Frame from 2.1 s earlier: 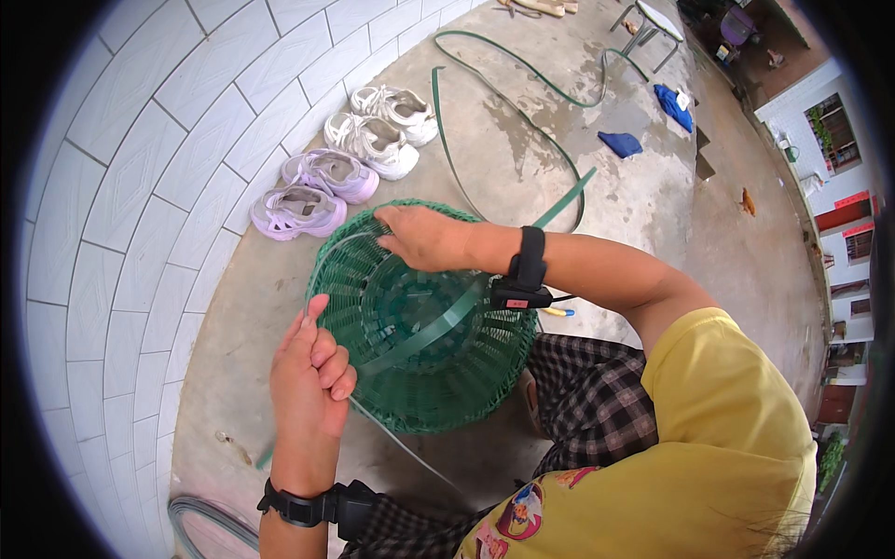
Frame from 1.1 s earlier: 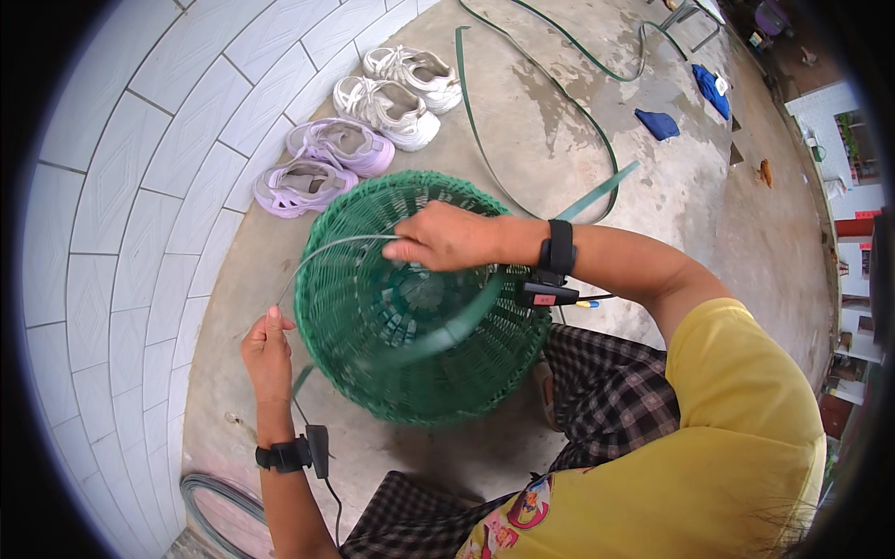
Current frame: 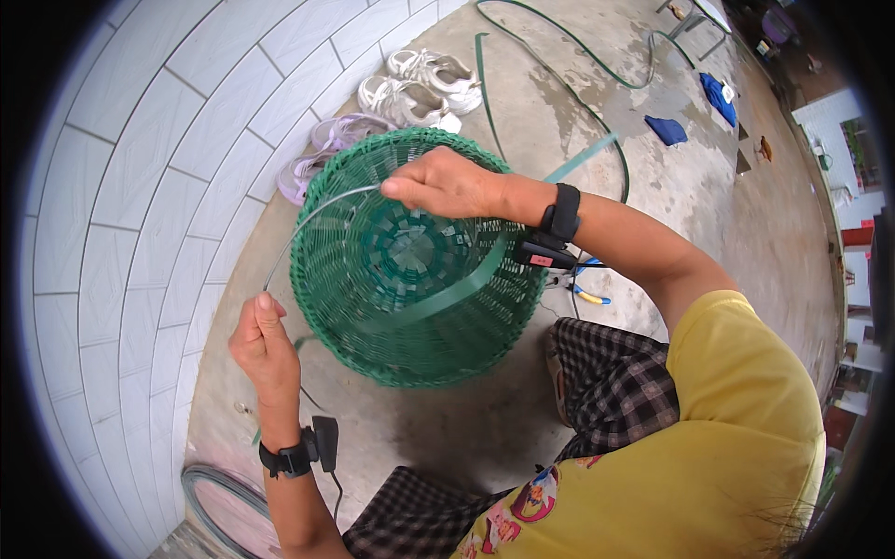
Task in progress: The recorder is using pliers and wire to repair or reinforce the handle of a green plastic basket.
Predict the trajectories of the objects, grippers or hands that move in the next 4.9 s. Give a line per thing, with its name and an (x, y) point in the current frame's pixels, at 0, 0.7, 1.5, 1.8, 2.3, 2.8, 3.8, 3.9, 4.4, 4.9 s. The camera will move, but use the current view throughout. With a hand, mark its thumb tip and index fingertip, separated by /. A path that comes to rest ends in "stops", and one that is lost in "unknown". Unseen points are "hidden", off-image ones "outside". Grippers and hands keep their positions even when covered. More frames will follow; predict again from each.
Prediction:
green woven plastic basket: (415, 260) (415, 260) (415, 260) (415, 254) (403, 266) (408, 267) (392, 282) stops
bent piece of gray wire: (308, 218) (321, 231) (327, 202) (334, 191) (317, 180) (427, 147) (295, 177) (296, 170) (328, 113) (352, 84)
left hand: (262, 293)/(278, 315) (263, 288)/(277, 315) (257, 282)/(277, 311) (253, 280)/(271, 308) (235, 282)/(244, 287) (345, 226)/(339, 228) (236, 262)/(255, 265) (250, 269)/(265, 275) (276, 263)/(287, 238) (242, 231)/(279, 204)
right hand: (390, 185)/(423, 201) (424, 233)/(452, 227) (462, 141)/(465, 112) (468, 153)/(457, 145) (433, 157)/(416, 148) (435, 154)/(421, 148) (299, 171)/(343, 172) (307, 160)/(352, 161) (341, 101)/(391, 109) (366, 82)/(402, 93)

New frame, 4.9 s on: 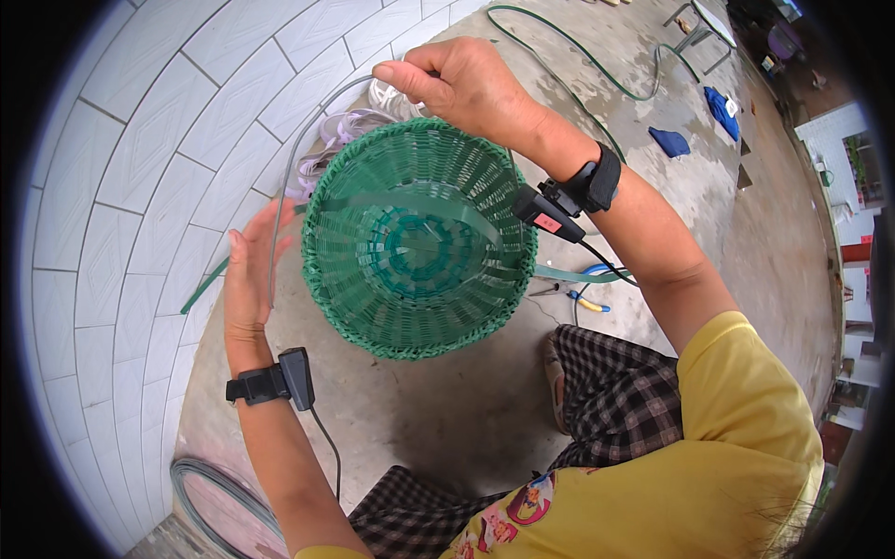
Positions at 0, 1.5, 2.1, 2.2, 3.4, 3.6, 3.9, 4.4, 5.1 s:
green woven plastic basket: (418, 242) (438, 297) (350, 402) (346, 413) (265, 434) (270, 439) (273, 459) (265, 465) (250, 412)
bent piece of gray wire: (364, 78) (325, 115) (149, 381) (151, 415) (173, 455) (160, 461) (153, 475) (169, 471) (142, 394)
left hand: (243, 221)/(281, 198) (395, 400)/(385, 375) (364, 488)/(347, 482) (368, 498)/(349, 491) (363, 451)/(339, 459) (363, 445)/(339, 454) (362, 449)/(338, 455) (356, 443)/(337, 443) (352, 338)/(342, 349)
right hand: (378, 76)/(413, 90) (294, 137)/(283, 136) (149, 415)/(151, 408) (154, 449)/(156, 441) (192, 457)/(208, 469) (176, 465)/(187, 474) (169, 481)/(177, 488) (177, 474)/(194, 487) (154, 395)/(171, 400)

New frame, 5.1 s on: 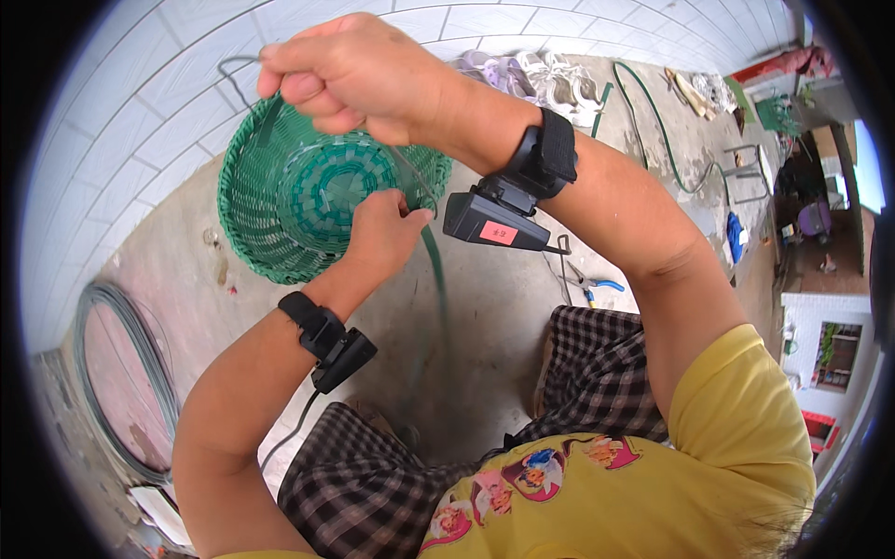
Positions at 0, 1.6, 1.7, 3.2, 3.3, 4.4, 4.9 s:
green woven plastic basket: (329, 189) (339, 161) (354, 156) (354, 156) (354, 156) (332, 233) (355, 193)
bent piece of gray wire: (252, 59) (326, 125) (336, 121) (401, 48) (403, 47) (368, 74) (392, 48)
left hand: (425, 210)/(404, 218) (475, 183)/(470, 163) (469, 189)/(460, 165) (325, 64)/(299, 101) (322, 61)/(298, 99) (246, 211)/(244, 205) (264, 217)/(264, 210)
right hand: (270, 70)/(271, 99) (351, 113)/(375, 138) (360, 113)/(386, 137) (467, 59)/(479, 105) (468, 59)/(482, 107) (456, 110)/(480, 166) (470, 78)/(478, 123)

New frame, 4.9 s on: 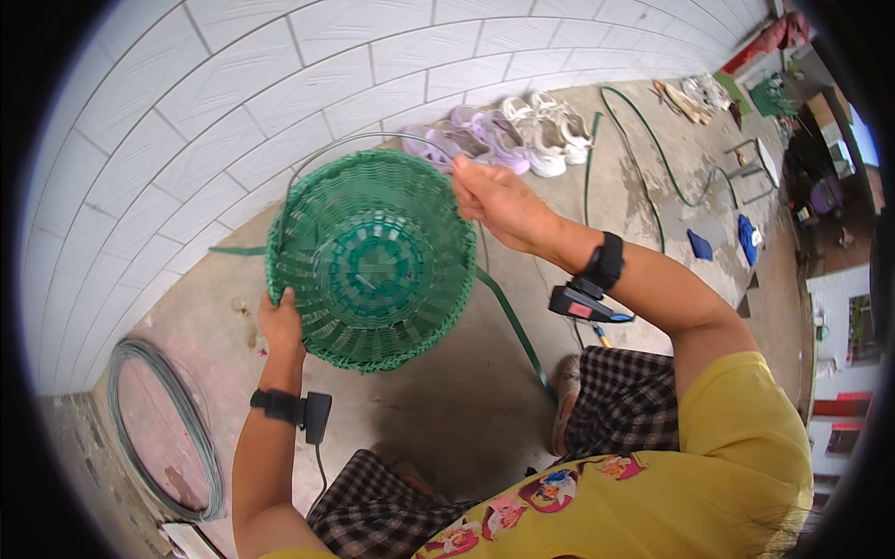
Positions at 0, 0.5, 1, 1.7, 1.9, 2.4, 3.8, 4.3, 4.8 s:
green woven plastic basket: (372, 261) (387, 261) (407, 273) (392, 284) (391, 284) (391, 280) (403, 274) (419, 269) (426, 271)
bent piece of gray wire: (382, 134) (404, 143) (408, 155) (410, 236) (404, 227) (415, 249) (414, 181) (432, 164) (455, 179)
left hand: (291, 286)/(291, 279) (333, 333)/(321, 314) (345, 354)/(343, 362) (304, 248)/(286, 241) (299, 254)/(289, 244) (295, 262)/(288, 247) (298, 254)/(290, 254) (312, 263)/(294, 262) (328, 272)/(311, 269)
right hand: (456, 153)/(470, 194) (433, 140)/(455, 177) (459, 146)/(472, 180) (462, 211)/(485, 236) (455, 220)/(480, 239) (483, 246)/(515, 267) (475, 185)/(508, 223) (485, 163)/(499, 197) (523, 226)/(522, 221)

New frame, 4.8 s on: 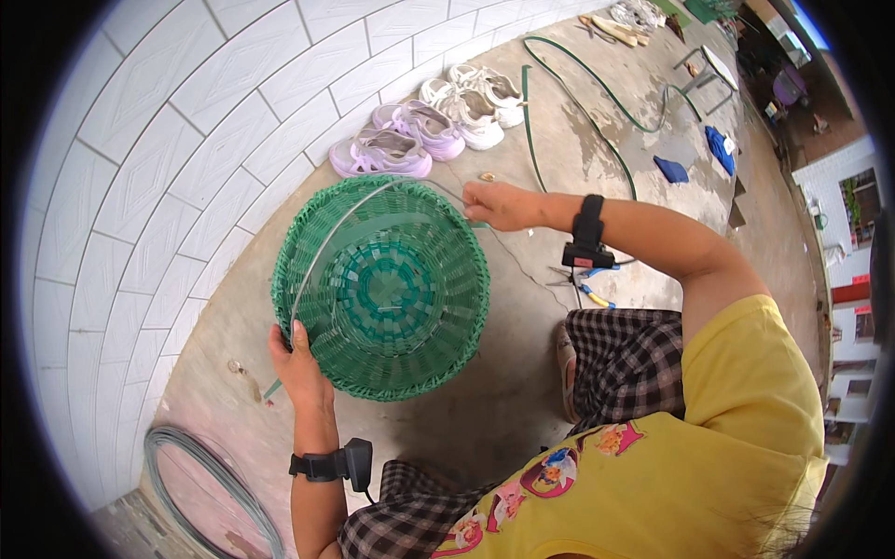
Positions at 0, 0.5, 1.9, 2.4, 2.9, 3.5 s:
green woven plastic basket: (382, 288) (399, 287) (365, 255) (365, 260) (378, 265) (391, 285)
bent piece of gray wire: (383, 187) (346, 175) (374, 146) (313, 153) (366, 173) (343, 179)
left hand: (293, 318)/(280, 318) (293, 314)/(296, 308) (312, 357)/(307, 330) (284, 349)/(285, 335) (305, 337)/(308, 328) (327, 272)/(342, 276)
right hand: (468, 211)/(467, 205) (472, 200)/(480, 201) (411, 151)/(395, 139) (408, 153)/(397, 147) (411, 159)/(394, 149) (398, 159)/(408, 150)

